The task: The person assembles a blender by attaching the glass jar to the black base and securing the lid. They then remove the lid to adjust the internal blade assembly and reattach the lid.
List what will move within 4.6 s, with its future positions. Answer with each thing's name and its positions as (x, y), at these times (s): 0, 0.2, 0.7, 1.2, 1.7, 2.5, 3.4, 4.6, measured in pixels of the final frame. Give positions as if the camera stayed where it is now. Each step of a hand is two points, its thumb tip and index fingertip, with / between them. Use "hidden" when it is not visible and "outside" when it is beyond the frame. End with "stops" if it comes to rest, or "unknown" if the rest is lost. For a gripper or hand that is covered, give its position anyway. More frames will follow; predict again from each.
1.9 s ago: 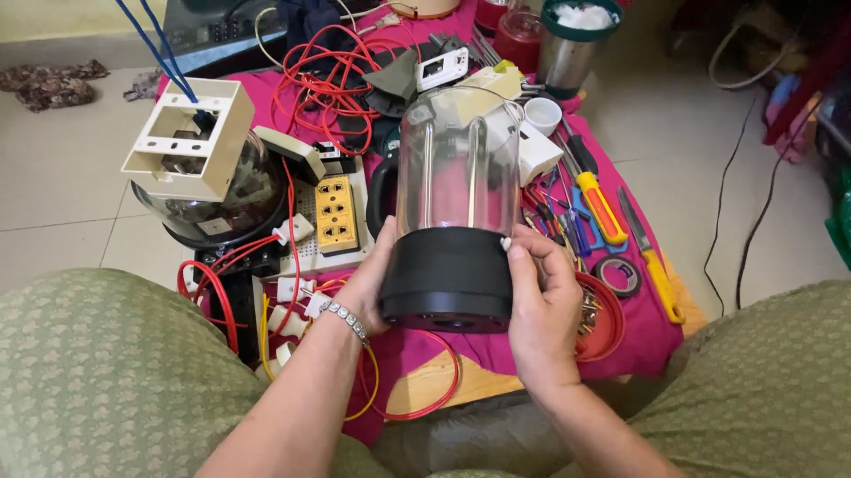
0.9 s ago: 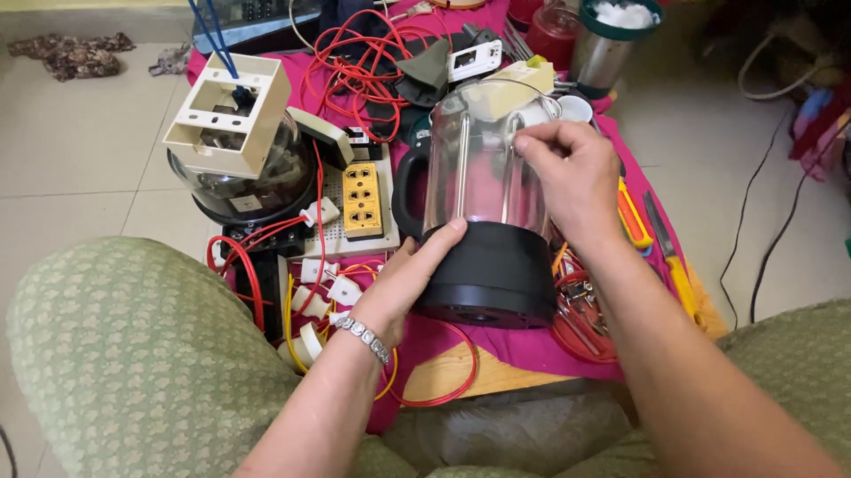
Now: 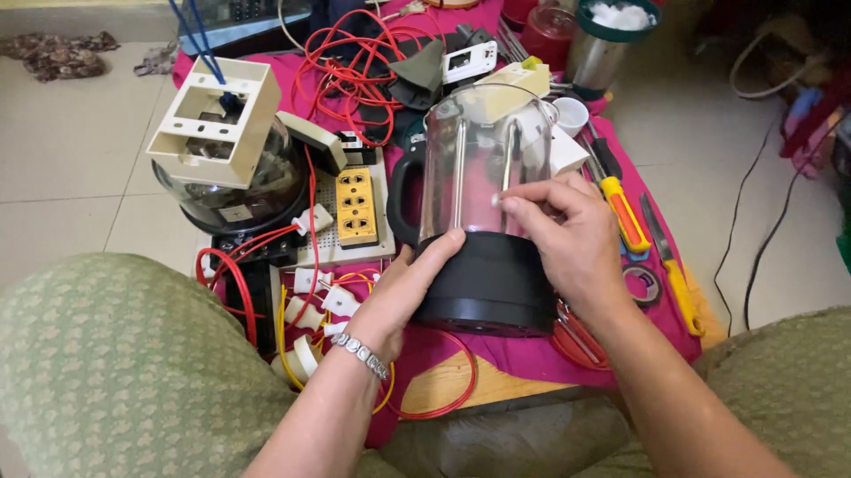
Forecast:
small white cotton wad: (496, 200) (500, 142) (489, 188) (515, 147) (485, 168) (543, 107) (537, 111) (533, 103)
left hand: (454, 237)/(441, 251) (473, 232)/(416, 249) (488, 228)/(424, 245) (481, 231)/(418, 247) (476, 230)/(418, 247) (477, 232)/(416, 249) (474, 236)/(415, 252) (481, 231)/(419, 248)
right hand: (505, 206)/(508, 198) (506, 142)/(512, 138) (502, 192)/(505, 185) (523, 151)/(523, 145) (496, 181)/(500, 171) (555, 118)/(553, 108) (547, 116)/(543, 109) (541, 106)/(539, 104)

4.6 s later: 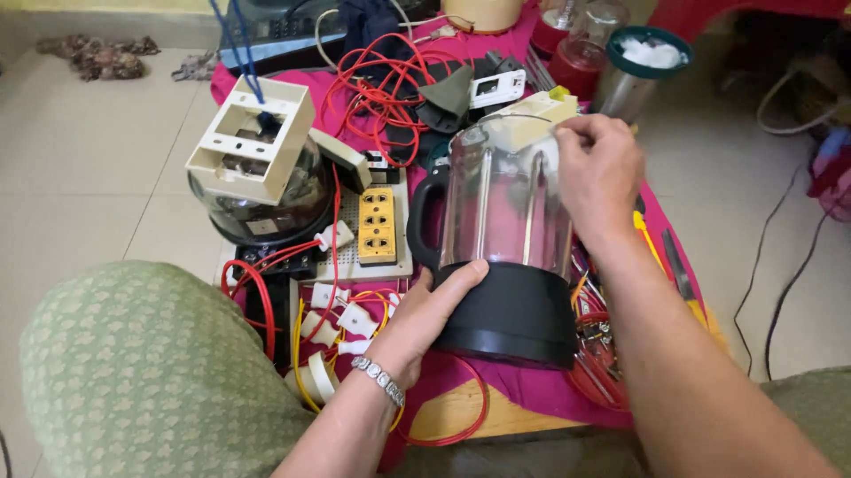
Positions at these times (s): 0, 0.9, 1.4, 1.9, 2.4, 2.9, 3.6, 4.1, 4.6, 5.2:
small white cotton wad: (553, 130) (544, 142) (541, 139) (535, 137) (516, 147) (515, 155) (555, 129) (556, 132) (553, 150) (554, 167)
right hand: (561, 134)/(559, 132) (556, 150)/(552, 145) (552, 148)/(550, 144) (545, 142)/(544, 141) (526, 153)/(525, 149) (524, 160)/(525, 155) (565, 134)/(565, 129) (566, 140)/(564, 133) (560, 160)/(559, 152) (565, 173)/(561, 164)

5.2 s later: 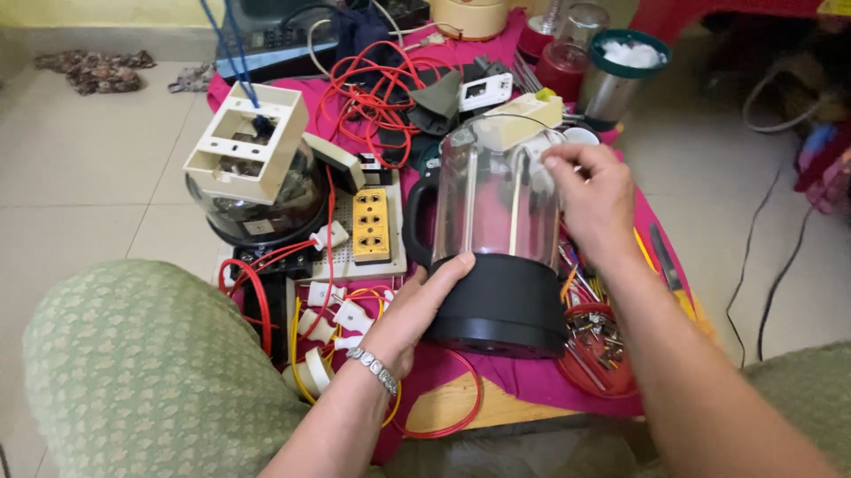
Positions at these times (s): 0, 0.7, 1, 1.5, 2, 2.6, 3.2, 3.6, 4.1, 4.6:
small white cotton wad: (540, 159) (527, 224) (520, 257) (527, 260) (503, 182) (489, 124) (538, 139) (520, 229) (558, 184) (552, 135)
left hand: (487, 252)/(429, 267) (487, 251)/(437, 263) (491, 254)/(437, 267) (483, 251)/(427, 265) (463, 263)/(457, 277) (460, 265)/(446, 280) (497, 257)/(438, 271) (483, 247)/(403, 223) (537, 253)/(438, 197) (536, 254)/(440, 196)
right hand: (550, 165)/(547, 156) (536, 230)/(532, 221) (528, 258)/(522, 250) (539, 267)/(532, 257) (523, 181)/(516, 181) (497, 132)/(498, 133) (550, 146)/(547, 138) (534, 233)/(530, 222) (563, 192)/(561, 181) (558, 142)/(556, 131)

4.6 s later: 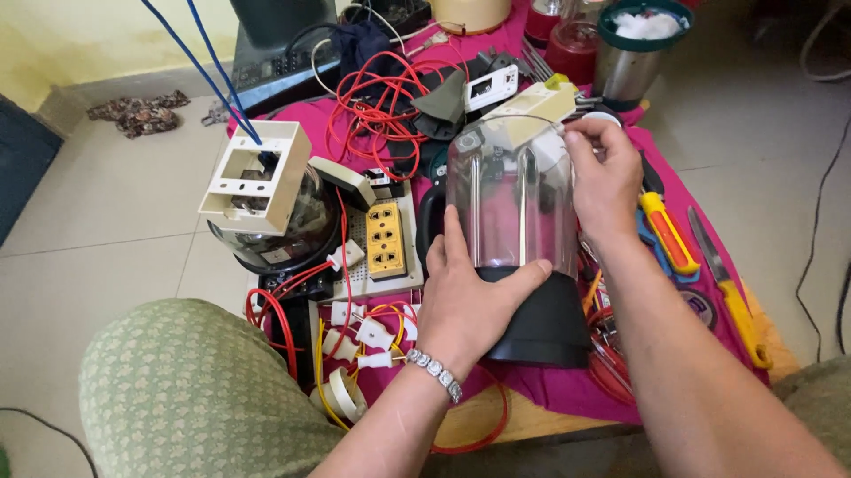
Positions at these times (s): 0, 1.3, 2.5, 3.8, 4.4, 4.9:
glass blender jar with black base: (513, 242) (510, 238) (507, 239) (511, 242) (509, 240) (497, 247)
small white cotton wad: (561, 130) (543, 221) (570, 242) (578, 282) (565, 274) (547, 267)
left hand: (544, 263)/(445, 208) (538, 261)/(440, 206) (539, 262)/(440, 209) (521, 246)/(443, 208) (519, 245)/(441, 207) (433, 273)/(411, 259)
right hand: (568, 137)/(565, 126) (554, 229)/(557, 219) (575, 251)/(575, 241) (582, 295)/(577, 285) (573, 286)/(569, 278) (562, 278)/(559, 270)

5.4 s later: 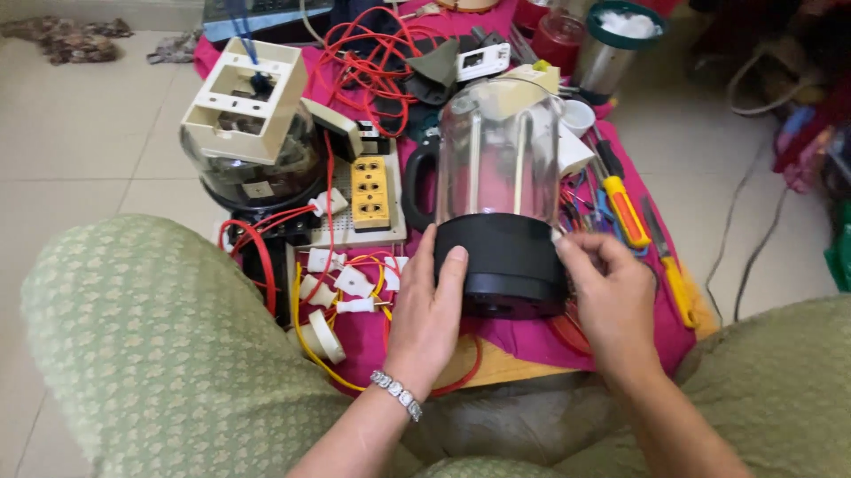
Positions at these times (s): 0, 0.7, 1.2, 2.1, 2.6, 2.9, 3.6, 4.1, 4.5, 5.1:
small white cotton wad: (556, 235) (558, 246) (556, 235) (502, 231) (482, 226) (434, 243) (460, 253) (455, 255) (483, 218) (473, 231)
left hand: (458, 246)/(433, 227) (445, 249)/(428, 224) (449, 251)/(433, 226) (431, 261)/(435, 230) (426, 260)/(433, 239) (423, 263)/(431, 235) stops
right hand: (563, 250)/(561, 245) (563, 261)/(560, 261) (559, 251)/(560, 246) (515, 242)/(518, 236) (490, 228)/(498, 232) (435, 235)/(450, 237) (472, 246)/(480, 246) (466, 256)/(477, 254) (493, 222)/(506, 224) (478, 235)/(492, 234)

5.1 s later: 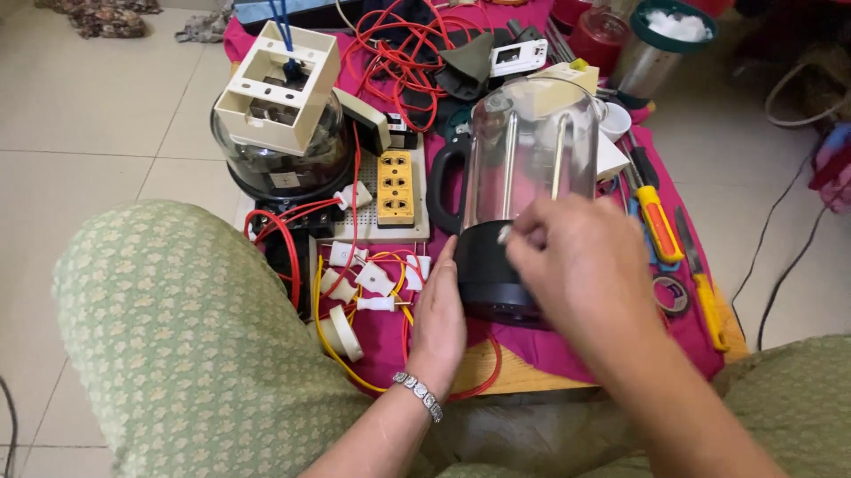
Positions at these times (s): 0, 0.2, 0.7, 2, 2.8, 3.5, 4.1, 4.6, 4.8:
glass blender jar with black base: (528, 203) (538, 205) (535, 207) (528, 203) (539, 207) (541, 209) (565, 190) (534, 186) (524, 186)
small white cotton wad: (505, 235) (512, 241) (530, 259) (495, 225) (584, 239) (590, 236) (601, 213) (560, 201) (531, 201)
left hand: (444, 268)/(455, 236) (453, 265)/(467, 238) (461, 265)/(461, 236) (444, 271)/(454, 256) (501, 238)/(462, 228) (509, 243)/(464, 228) (472, 236)/(522, 247) (447, 231)/(495, 240) (435, 227)/(486, 240)
right hand: (511, 240)/(525, 240) (465, 252)/(473, 250) (541, 270)/(548, 269) (506, 225)/(517, 225) (589, 249)/(593, 240) (597, 248)/(592, 244) (615, 233)/(618, 231) (570, 214)/(581, 212) (543, 216)/(548, 212)

